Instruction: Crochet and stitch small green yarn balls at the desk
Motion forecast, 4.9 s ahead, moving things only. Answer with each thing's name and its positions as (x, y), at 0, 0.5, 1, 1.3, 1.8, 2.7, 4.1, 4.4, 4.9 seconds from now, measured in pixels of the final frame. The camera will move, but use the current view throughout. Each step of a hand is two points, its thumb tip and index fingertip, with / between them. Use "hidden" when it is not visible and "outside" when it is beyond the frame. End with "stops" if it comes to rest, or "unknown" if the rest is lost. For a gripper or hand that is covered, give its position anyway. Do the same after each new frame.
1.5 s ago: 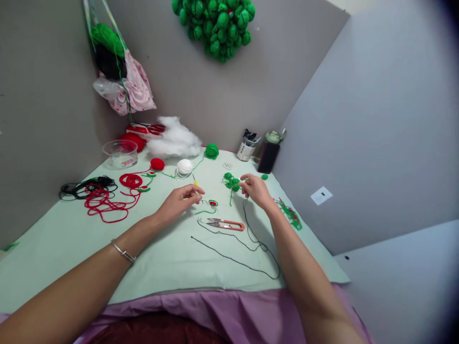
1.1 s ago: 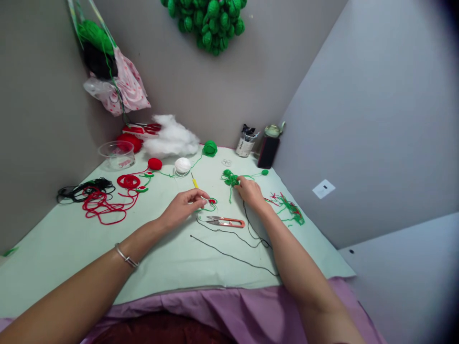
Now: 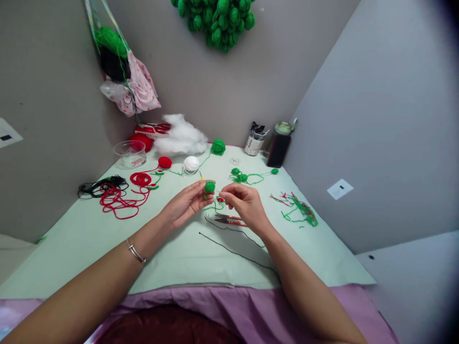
small green crocheted ball: (209, 187) (210, 188) (212, 191) (211, 191) (214, 196) (214, 193) (217, 198) stops
left hand: (208, 184)/(213, 184) (209, 185)/(212, 184) (213, 191)/(212, 185) (213, 193)/(214, 184) (216, 201)/(216, 191) (213, 194)/(210, 183) (221, 205)/(219, 194) (220, 204)/(218, 194) (218, 202)/(216, 197)
right hand: (220, 192)/(222, 197) (218, 196)/(219, 202) (216, 197)/(218, 202) (218, 197)/(216, 199) (217, 200)/(222, 200) (219, 197)/(219, 197) (220, 203)/(219, 201) (220, 199)/(217, 193) (218, 195)/(218, 195)

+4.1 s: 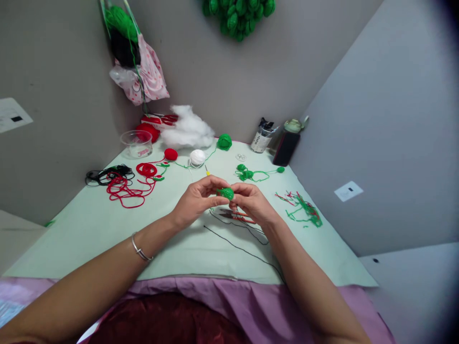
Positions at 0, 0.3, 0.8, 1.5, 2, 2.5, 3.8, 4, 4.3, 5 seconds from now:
small green crocheted ball: (227, 193) (223, 192) (222, 193) (212, 189) (214, 193) (208, 186) (232, 182) (232, 183) (223, 190) (223, 196)
black yarn strand: (246, 248) (246, 249) (245, 249) (220, 222) (214, 219) (261, 177) (230, 201) (231, 201) (230, 210) (240, 207)
left hand: (231, 200)/(228, 189) (229, 198)/(227, 189) (225, 197)/(223, 192) (216, 183)/(216, 192) (219, 185)/(220, 193) (213, 179)/(211, 188) (216, 179)/(209, 194) (202, 166)/(193, 182) (223, 195)/(222, 182) (227, 203)/(222, 194)
right hand: (229, 198)/(227, 195) (229, 193)/(225, 188) (226, 190)/(225, 190) (301, 161)/(304, 177) (226, 190)/(219, 200) (308, 163)/(308, 175) (233, 184)/(228, 181) (233, 186)/(227, 181) (225, 195)/(216, 188) (236, 188)/(233, 197)

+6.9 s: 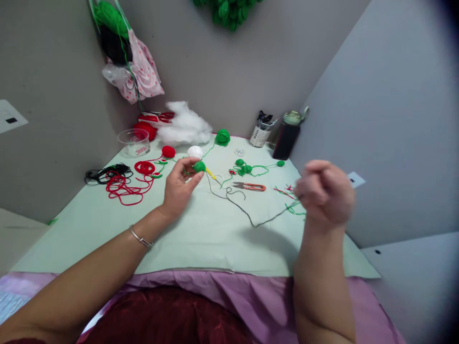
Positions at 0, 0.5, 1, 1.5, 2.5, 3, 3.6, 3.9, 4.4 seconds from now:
small green crocheted ball: (199, 167) (211, 176) (211, 177) (211, 177) (213, 180) (215, 183) (216, 184) (222, 189) (221, 192)
black yarn strand: (251, 222) (238, 218) (237, 219) (237, 219) (236, 220) (238, 220) (237, 220) (242, 212) (240, 209)
yarn needle: hidden (219, 183) (219, 183) (219, 184) (218, 185) hidden hidden hidden (229, 188)
left hand: (203, 173)/(198, 162) (216, 183)/(209, 172) (217, 184)/(209, 173) (217, 183)/(209, 174) (217, 184)/(209, 179) (219, 186)/(212, 183) (219, 191)/(217, 179) (220, 196)/(222, 184) (219, 198)/(224, 189)
right hand: (328, 172)/(312, 169) (223, 186)/(224, 190) (220, 189)/(222, 194) (219, 190)/(222, 195) (219, 188)/(218, 191) (221, 190)/(222, 194) (221, 190)/(220, 180) (227, 191)/(221, 172) (232, 188)/(230, 191)

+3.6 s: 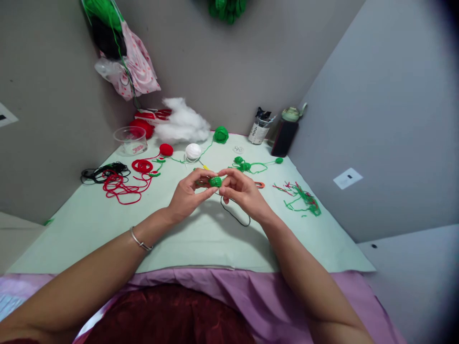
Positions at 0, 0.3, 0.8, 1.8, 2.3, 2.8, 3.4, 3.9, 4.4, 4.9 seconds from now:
black yarn strand: (237, 217) (242, 210) (239, 206) (236, 206) (237, 205) (238, 206) (224, 200) stops
yarn needle: hidden hidden (228, 186) hidden hidden hidden (218, 185) (217, 185) (215, 185) (219, 183)
left hand: (217, 188)/(216, 176) (219, 194)/(220, 182) (218, 196)/(222, 187) (218, 189)/(216, 177) (219, 192)/(214, 172) (219, 189)/(216, 176) (216, 183)/(211, 173) (214, 182)/(208, 174) (216, 183)/(208, 173) (218, 188)/(212, 180)
right hand: (220, 188)/(219, 177) (226, 189)/(220, 169) (231, 185)/(229, 189) (220, 192)/(221, 196) (222, 191)/(223, 193) (224, 193)/(225, 197) (220, 189)/(216, 188) (216, 190)/(217, 189) (216, 191)/(218, 191) (215, 189)/(221, 190)

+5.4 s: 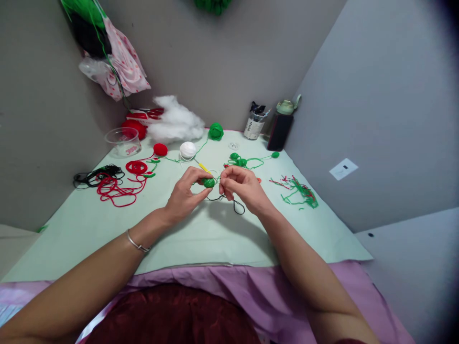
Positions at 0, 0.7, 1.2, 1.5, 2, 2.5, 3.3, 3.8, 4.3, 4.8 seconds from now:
small green crocheted ball: (209, 183) (210, 185) (215, 198) (212, 194) (207, 186) (206, 188) (203, 181) (207, 189) (200, 184) (202, 188)
black yarn strand: (231, 203) (219, 201) (233, 190) (223, 204) (212, 202) (224, 177) (213, 187) (229, 188) (231, 187) (238, 186)
yarn needle: (217, 179) (261, 162) (286, 152) hidden hidden hidden hidden hidden hidden hidden
left hand: (211, 188)/(213, 178) (214, 192)/(215, 182) (217, 203)/(220, 198) (213, 197)/(218, 194) (209, 187)/(212, 185) (207, 190)/(210, 186) (205, 183)/(210, 179) (209, 189)/(209, 186) (201, 186)/(205, 183) (202, 191)/(208, 186)
right hand: (220, 181)/(223, 182) (215, 183)/(216, 186) (286, 145)/(293, 155) (244, 161)/(239, 163) (216, 187)/(219, 198) (248, 162)/(246, 167) (216, 189)/(212, 198) (232, 170)/(230, 178) (238, 171)/(239, 179) (255, 159)/(251, 161)

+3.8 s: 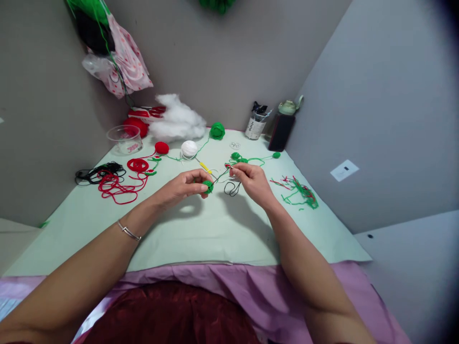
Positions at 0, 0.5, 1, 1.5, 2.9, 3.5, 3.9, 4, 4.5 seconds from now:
small green crocheted ball: (208, 187) (201, 182) (204, 186) (203, 175) (191, 162) (203, 171) stops
black yarn strand: (230, 187) (232, 186) (239, 185) (235, 189) (253, 214) (221, 210) (220, 211) stops
yarn needle: hidden hidden hidden (245, 159) hidden (212, 176) stops
left hand: (210, 188)/(210, 184) (202, 184)/(206, 181) (203, 189)/(209, 184) (204, 182)/(203, 170) (193, 169)/(189, 157) (204, 179)/(205, 166) stops
right hand: (233, 169)/(231, 177) (240, 171)/(240, 178) (257, 159)/(252, 161) (247, 162)/(246, 164) (306, 153)/(286, 152) (217, 177)/(212, 179) (215, 181)/(211, 184) stops

